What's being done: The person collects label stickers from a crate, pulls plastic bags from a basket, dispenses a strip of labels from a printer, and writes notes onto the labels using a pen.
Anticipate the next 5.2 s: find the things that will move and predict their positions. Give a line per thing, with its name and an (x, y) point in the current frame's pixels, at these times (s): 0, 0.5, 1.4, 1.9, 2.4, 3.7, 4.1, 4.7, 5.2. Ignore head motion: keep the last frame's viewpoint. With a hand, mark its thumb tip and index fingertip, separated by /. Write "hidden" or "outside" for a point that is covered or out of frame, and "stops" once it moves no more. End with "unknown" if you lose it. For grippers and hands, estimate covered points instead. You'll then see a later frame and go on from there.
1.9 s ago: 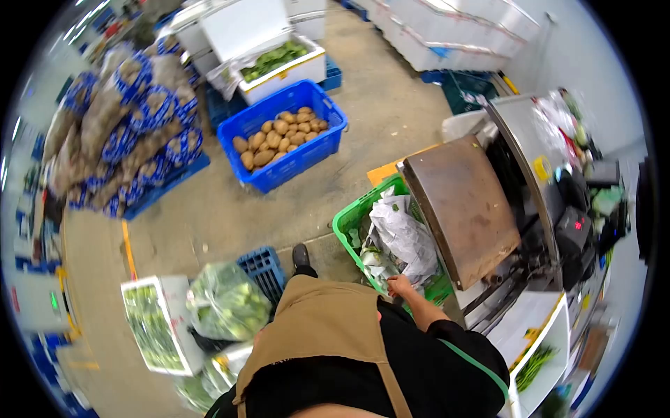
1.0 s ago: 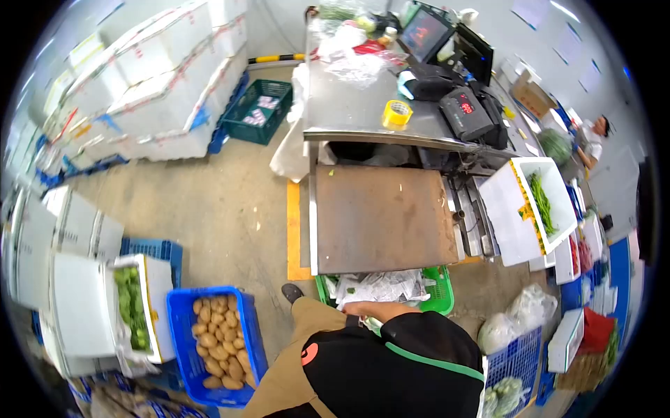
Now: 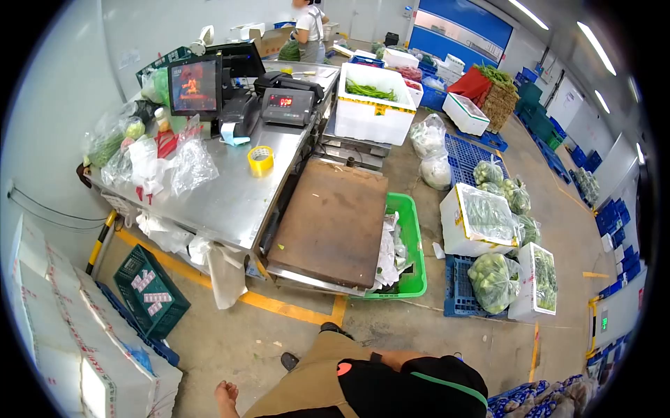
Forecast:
left hand: (225, 381)/(229, 381) (256, 356)/(258, 359) (231, 343)/(229, 344) (300, 376)/(290, 379) outside outside outside outside (306, 412)/(304, 410)
right hand: (367, 361)/(366, 358) (363, 338)/(362, 336) outside outside outside outside outside unknown

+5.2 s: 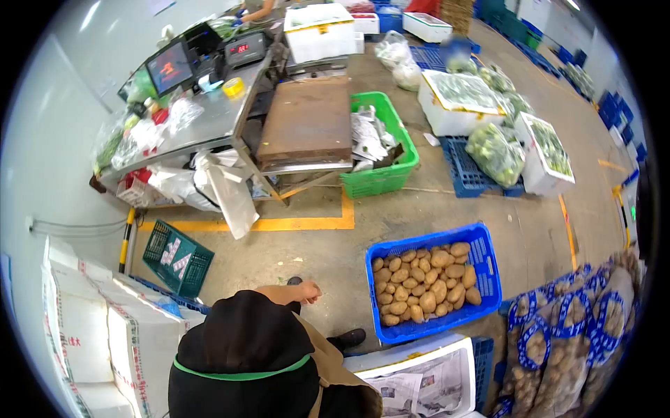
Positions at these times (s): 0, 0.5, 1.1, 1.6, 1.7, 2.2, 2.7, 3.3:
left hand: (320, 294)/(319, 295) (284, 255)/(286, 258) (212, 245)/(215, 247) (186, 193)/(190, 195) (178, 186)/(182, 188) (145, 150)/(143, 150) (143, 151)/(146, 154) (142, 199)/(145, 202)
right hand: (426, 408)/(444, 410) (356, 326)/(363, 323) (302, 242)/(303, 244) (237, 110)/(238, 112) (218, 109)/(220, 109) (185, 125)/(186, 124) (146, 137)/(145, 136) (134, 170)/(128, 165)

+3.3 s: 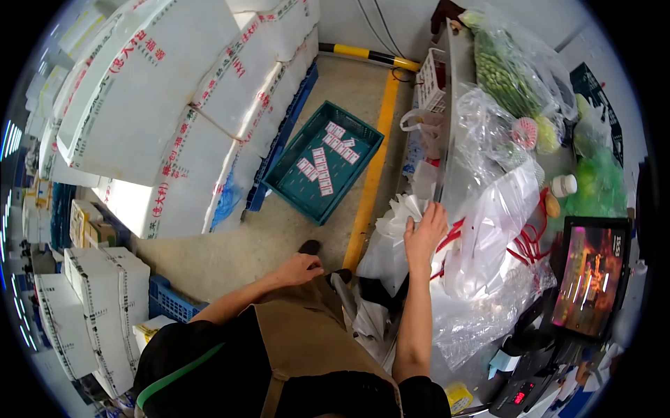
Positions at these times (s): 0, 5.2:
left hand: (323, 270)/(320, 268) (299, 166)/(299, 168)
right hand: (414, 221)/(432, 203) (416, 160)/(428, 160)

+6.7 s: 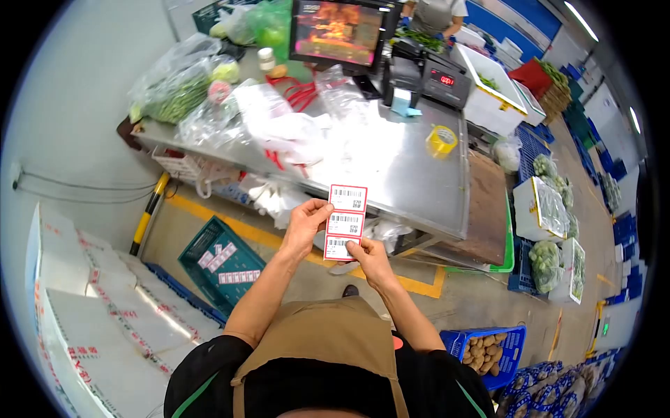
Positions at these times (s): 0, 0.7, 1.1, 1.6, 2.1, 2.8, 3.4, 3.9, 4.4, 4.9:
strip of three red-bordered barcode labels: (344, 223) (432, 203) (445, 183) (450, 168) (446, 176) stops
left hand: (331, 206)/(332, 206) (435, 180)/(433, 183) (447, 157)/(447, 161) (448, 143)/(448, 147) (408, 146)/(408, 153) (359, 178)/(361, 174) (358, 178)/(359, 174) (356, 179)/(358, 177) (439, 183)/(441, 169) (472, 209)/(473, 207)
right hand: (347, 243)/(341, 243) (440, 218)/(434, 219) (449, 196)/(444, 198) (455, 179)/(451, 182) (458, 186)/(454, 189) (461, 192)/(468, 186) (464, 188)/(463, 185) (454, 181)/(454, 179) (451, 172)/(443, 176) (475, 213)/(470, 213)

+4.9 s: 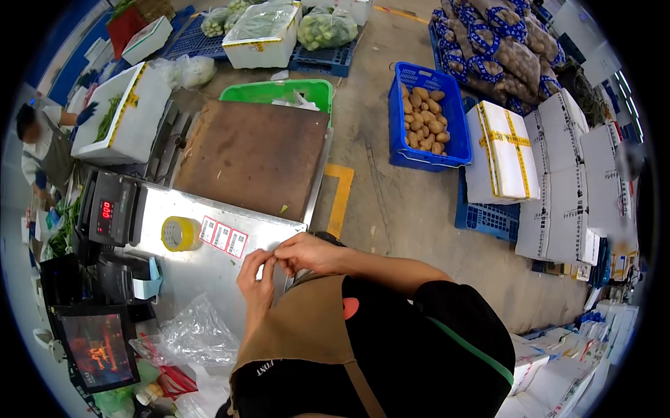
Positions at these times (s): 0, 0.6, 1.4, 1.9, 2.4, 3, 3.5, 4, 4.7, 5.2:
white plastic bag: hidden hidden (305, 291) (305, 291) (305, 284) (325, 299) (303, 287) (335, 300) (330, 296) (336, 298)
left hand: (272, 260)/(268, 256) (281, 218)/(272, 207) (332, 294)/(329, 295) (292, 314)/(282, 326) (316, 285)/(311, 283) (335, 289)/(333, 292) (322, 295)/(325, 295) (338, 308)/(338, 311) (330, 309)/(333, 313) (315, 300)/(318, 298)
right hand: (276, 253)/(278, 263) (274, 156)/(275, 163) (250, 125)/(259, 127) (296, 161)/(304, 159) (340, 241)/(342, 235) (326, 286)/(325, 280) (339, 263)/(337, 258) (345, 273)/(342, 269) (339, 271)/(331, 270) (331, 292)/(333, 286)

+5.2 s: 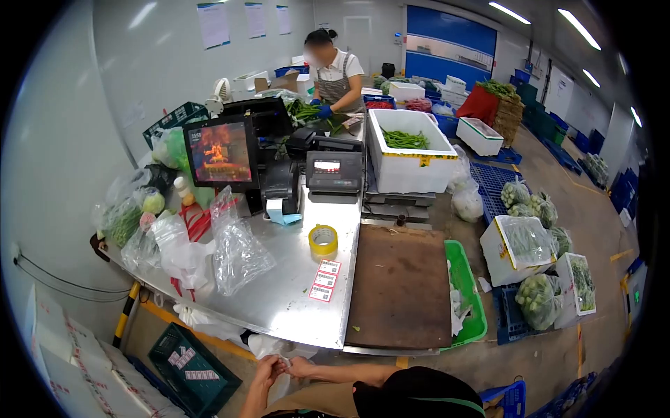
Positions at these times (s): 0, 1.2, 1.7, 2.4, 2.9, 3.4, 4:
white plastic bag: (276, 374) (281, 379) (289, 375) (290, 382) (280, 395) (274, 407) (273, 417)
left hand: (275, 357)/(278, 359) (253, 390)/(256, 392) (273, 383)/(273, 379) (285, 406)/(287, 407) outside outside outside
right hand: (283, 370)/(289, 372) (289, 376)/(295, 371) (292, 395)/(295, 392) (291, 407)/(302, 401) outside outside outside

